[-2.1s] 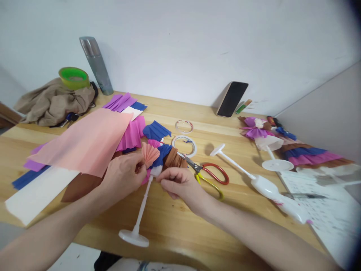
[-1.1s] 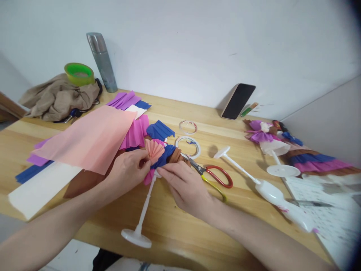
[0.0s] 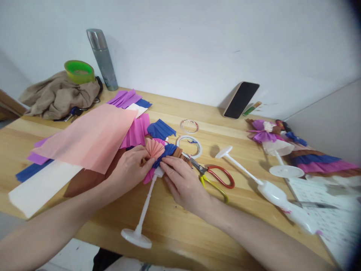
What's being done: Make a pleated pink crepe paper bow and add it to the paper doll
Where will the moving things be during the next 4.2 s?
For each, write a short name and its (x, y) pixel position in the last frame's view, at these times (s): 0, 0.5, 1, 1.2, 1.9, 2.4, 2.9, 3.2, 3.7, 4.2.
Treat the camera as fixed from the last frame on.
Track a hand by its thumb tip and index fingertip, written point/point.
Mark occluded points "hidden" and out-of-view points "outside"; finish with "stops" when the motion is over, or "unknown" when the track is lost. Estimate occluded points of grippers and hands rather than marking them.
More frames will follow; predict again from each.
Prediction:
right hand: (167, 174)/(157, 165) (168, 176)/(156, 165) (168, 175)/(157, 165) (169, 175)/(157, 166) (165, 157)/(145, 151) (154, 159)/(148, 156) (164, 148)/(155, 143) (172, 166)/(162, 161) (168, 170)/(158, 167) (166, 169)/(153, 158)

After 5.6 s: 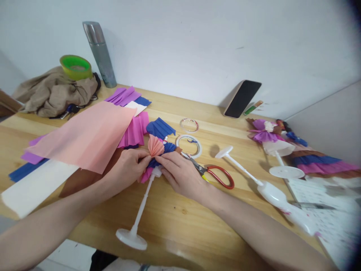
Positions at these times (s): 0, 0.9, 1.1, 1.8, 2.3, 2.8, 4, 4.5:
left hand: (153, 156)/(145, 173) (152, 157)/(144, 174) (151, 158)/(144, 172) (149, 161)/(147, 170) (148, 165)/(147, 171) (151, 164)/(157, 161) (151, 157)/(156, 161) (152, 161)/(156, 165)

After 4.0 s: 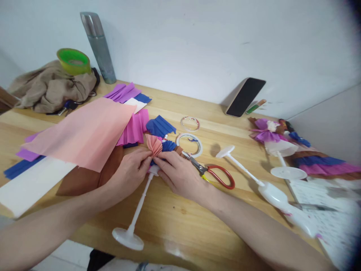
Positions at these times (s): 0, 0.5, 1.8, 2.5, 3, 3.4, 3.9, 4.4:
pleated pink crepe paper bow: (154, 145) (155, 146) (155, 146) (155, 146) (155, 146) (151, 143) (156, 152) (155, 147)
left hand: (150, 155)/(155, 160) (151, 160)/(156, 164) (151, 156)/(153, 166) (147, 156)/(149, 162) (154, 161)/(154, 161) (152, 162)/(156, 160) (154, 163)/(155, 161) (152, 164)/(150, 167)
right hand: (158, 170)/(152, 159) (160, 169)/(153, 161) (162, 169)/(151, 159) (162, 169)/(153, 160) (162, 169)/(152, 162) (164, 159)/(148, 153) (157, 146)/(151, 146) (163, 147)/(152, 136)

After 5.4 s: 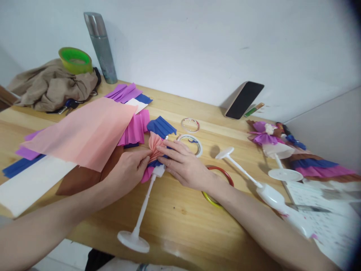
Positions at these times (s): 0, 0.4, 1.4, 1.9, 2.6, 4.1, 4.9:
pink crepe paper sheet: (89, 134) (89, 134) (89, 134) (89, 134) (89, 134) (87, 130) (83, 113)
left hand: (149, 155)/(151, 167) (152, 158)/(152, 163) (156, 158)/(155, 159) (151, 158)/(148, 160) (158, 168)/(163, 153) (115, 130)/(109, 122) (67, 102)/(66, 108)
right hand: (167, 166)/(157, 160) (167, 166)/(158, 161) (167, 167)/(156, 162) (165, 166)/(156, 163) (166, 165)/(158, 163) (175, 159)/(164, 156) (178, 158)/(166, 154)

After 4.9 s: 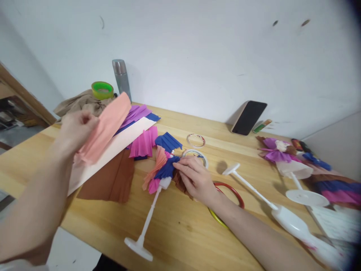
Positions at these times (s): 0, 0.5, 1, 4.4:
pink crepe paper sheet: (106, 129) (99, 88) (108, 136) (108, 136)
cream crepe paper strip: (114, 148) (114, 148) (128, 139) (165, 136)
left hand: (98, 122)/(96, 126) (80, 100)/(90, 108) (129, 145)/(118, 148) (180, 137)/(181, 163)
right hand: (183, 170)/(171, 166) (181, 171)/(170, 166) (182, 171)/(171, 167) (215, 128)/(212, 130)

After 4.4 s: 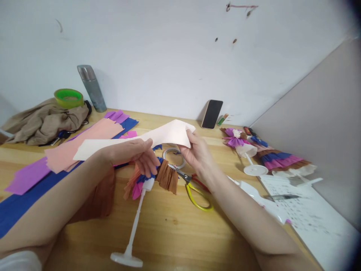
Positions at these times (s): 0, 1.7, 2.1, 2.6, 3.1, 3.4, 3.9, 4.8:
cream crepe paper strip: (138, 141) (117, 117) (132, 130) (131, 126) (135, 136) (138, 132) (136, 130) (131, 136)
red and yellow handled scissors: (191, 184) (191, 184) (191, 184) (191, 184) (191, 184) (191, 184) (197, 184) (146, 159)
right hand: (184, 128)/(182, 130) (176, 140)/(178, 139) (178, 137)/(181, 134) (173, 139)/(175, 133) (167, 147)/(163, 150) (190, 170)/(187, 171) (210, 190)/(194, 172) (163, 170)/(161, 148)

